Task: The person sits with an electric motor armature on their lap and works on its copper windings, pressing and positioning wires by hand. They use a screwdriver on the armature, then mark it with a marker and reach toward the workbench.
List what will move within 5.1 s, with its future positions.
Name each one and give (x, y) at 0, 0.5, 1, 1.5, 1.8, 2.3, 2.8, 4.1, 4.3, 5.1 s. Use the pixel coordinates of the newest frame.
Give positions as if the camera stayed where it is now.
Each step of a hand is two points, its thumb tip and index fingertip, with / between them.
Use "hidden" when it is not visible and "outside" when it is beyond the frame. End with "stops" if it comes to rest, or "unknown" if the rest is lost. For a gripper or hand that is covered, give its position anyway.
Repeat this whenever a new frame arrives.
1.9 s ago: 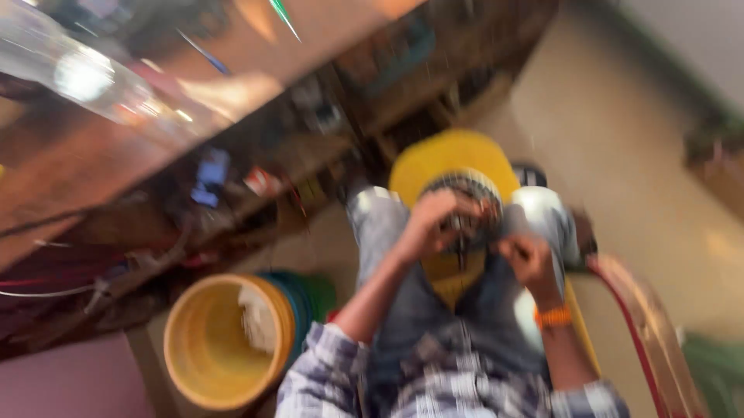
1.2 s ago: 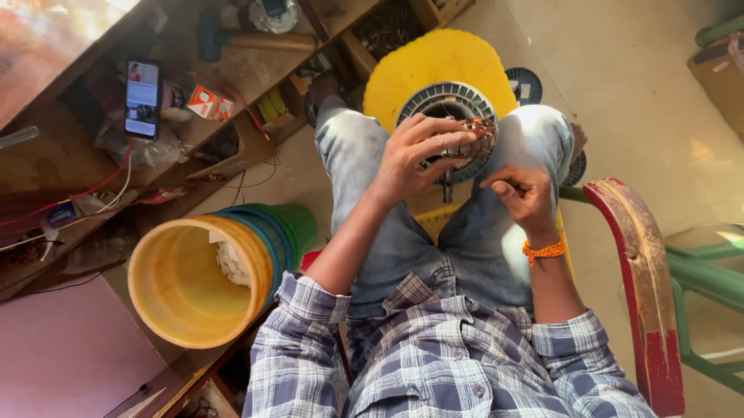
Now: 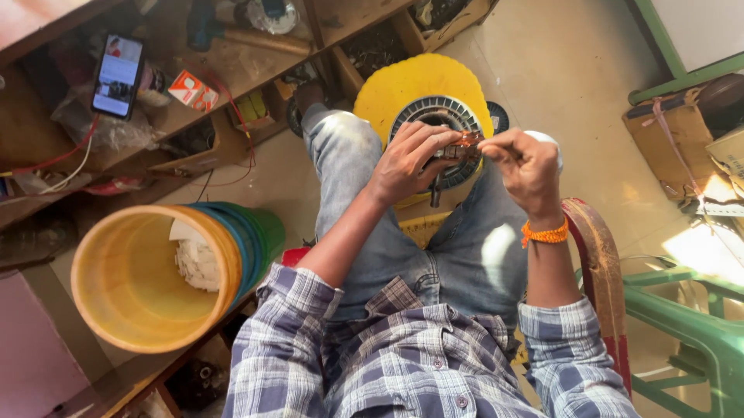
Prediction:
left hand: (453, 164)/(456, 135) (453, 161)/(455, 133) (460, 139)/(455, 130) (440, 138)/(447, 133) (435, 139)/(441, 135) (461, 166)/(461, 134) (461, 164)/(459, 134) (445, 152)/(451, 132) (459, 172)/(464, 134) (470, 160)/(461, 124)
right hand: (486, 147)/(488, 146) (471, 111)/(469, 108) (462, 106)/(465, 105) (457, 155)/(463, 151) (440, 169)/(443, 168) (494, 166)/(497, 167) (470, 117)/(474, 116) (448, 183)/(445, 181) (480, 175)/(480, 174) (471, 117)/(471, 116)

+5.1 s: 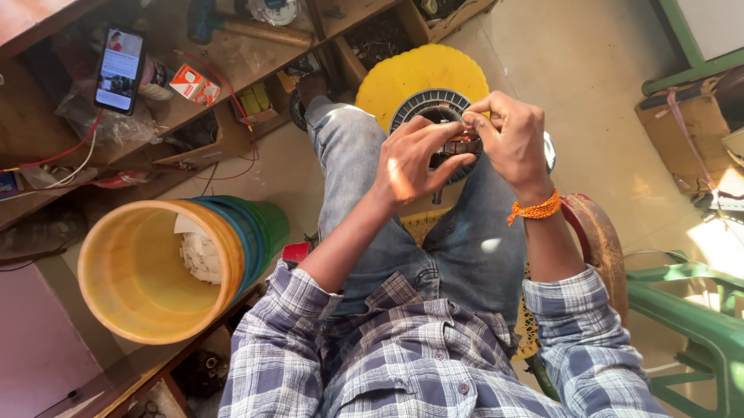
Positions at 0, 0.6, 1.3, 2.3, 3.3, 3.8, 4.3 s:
left hand: (472, 157)/(463, 120) (434, 133)/(439, 135) (465, 166)/(465, 131) (471, 142)/(461, 128) (445, 138)/(449, 133) (437, 145)/(437, 141) (446, 170)/(463, 130)
right hand: (473, 112)/(473, 111) (462, 150)/(469, 145) (486, 170)/(487, 171) (466, 116)/(469, 113) (481, 155)/(486, 155) (440, 179)/(444, 178) (459, 178)/(460, 178)

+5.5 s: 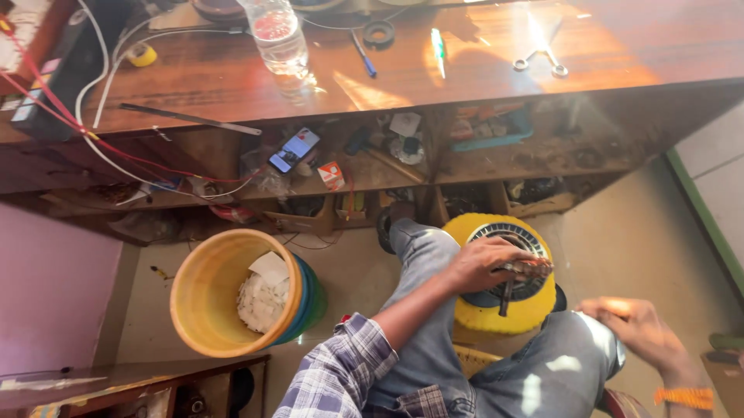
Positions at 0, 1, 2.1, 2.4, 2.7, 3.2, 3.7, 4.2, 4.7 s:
motor armature with copper windings: (520, 268) (515, 284) (521, 290) (523, 291) (518, 288) (520, 287) (512, 282) (513, 282) (520, 285)
left hand: (521, 279)/(537, 259) (514, 302)/(529, 271) (517, 308)/(525, 282) (522, 309)/(529, 284) (523, 306)/(528, 280) (532, 282)/(527, 266) (508, 273)/(513, 272) (509, 273)/(518, 271) (520, 300)/(531, 273)
right hand: (589, 310)/(578, 309) (553, 347)/(545, 348) (535, 329)/(529, 327) (541, 318)/(543, 312) (540, 288)/(544, 285) (529, 265)/(540, 262) (516, 292)/(523, 289) (499, 304)/(499, 305) (533, 323)/(534, 320)

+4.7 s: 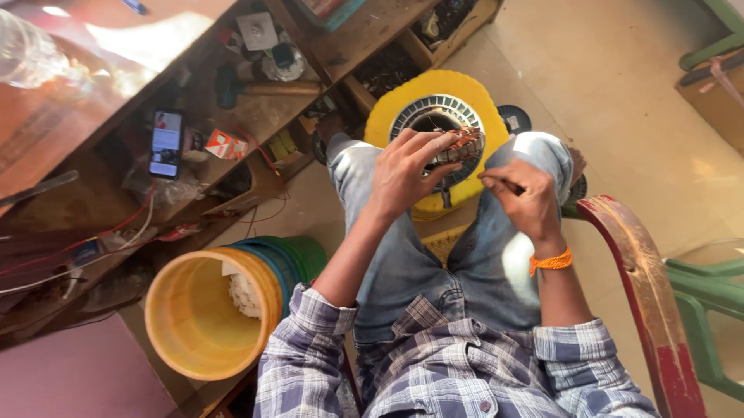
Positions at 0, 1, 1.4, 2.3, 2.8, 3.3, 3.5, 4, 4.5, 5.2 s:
left hand: (459, 167)/(455, 133) (460, 130)/(458, 127) (434, 141)/(437, 138) (465, 165)/(454, 138) (467, 145)/(451, 135) (458, 127)/(459, 113) (456, 124)/(461, 112) (455, 120)/(462, 118) (444, 129)/(454, 130) (435, 137)/(441, 138)
right hand: (485, 178)/(485, 173) (461, 123)/(467, 119) (442, 168)/(446, 163) (472, 146)/(475, 141) (463, 123)/(463, 119) (462, 111)/(463, 106) (460, 110)/(462, 104) (465, 107)/(471, 106) (470, 110)/(477, 109) (444, 157)/(448, 151)

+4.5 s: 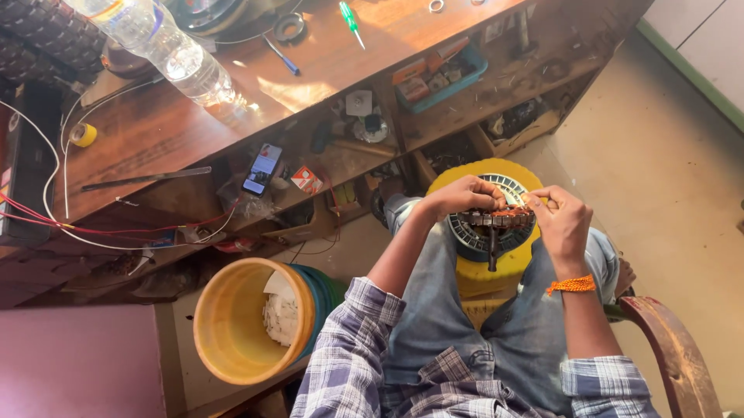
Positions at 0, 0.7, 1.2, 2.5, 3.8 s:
motor armature with copper windings: (496, 217) (498, 222) (503, 223) (509, 223) (514, 226)
left hand: (504, 205)/(512, 208) (495, 209)/(500, 211) (493, 213)/(498, 211) (508, 232)/(508, 208) (514, 238)/(513, 212)
right hand: (529, 195)/(535, 195) (501, 226)/(506, 223) (496, 244)/(499, 243) (539, 235)/(543, 237) (536, 203)/(535, 203)

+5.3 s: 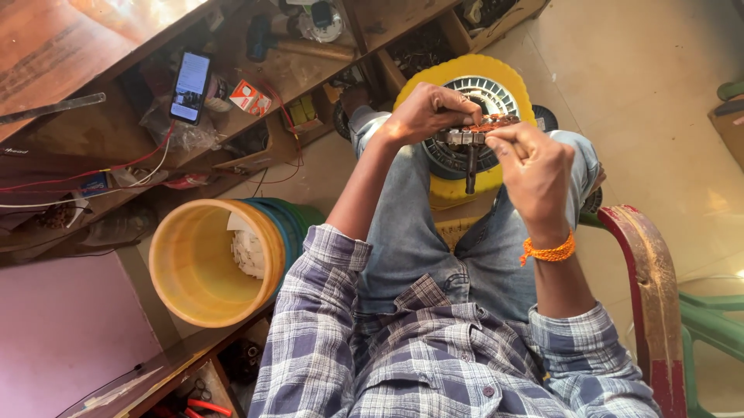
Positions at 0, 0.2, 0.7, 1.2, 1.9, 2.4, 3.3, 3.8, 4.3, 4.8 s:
left hand: (473, 122)/(480, 116) (473, 123)/(479, 116) (491, 155)/(493, 120) (496, 149)/(490, 115) (506, 112)/(499, 108) (474, 121)/(478, 123) (491, 153)/(496, 117) (494, 151)/(494, 116) (498, 115)/(496, 110) (474, 124)/(480, 117)
right hand: (493, 141)/(494, 138) (478, 153)/(478, 148) (517, 162)/(514, 156) (504, 114)/(504, 110) (511, 101)/(520, 96) (520, 136)/(524, 132) (525, 164)/(521, 157) (510, 107)/(506, 100) (505, 102)/(511, 99) (482, 147)/(488, 144)

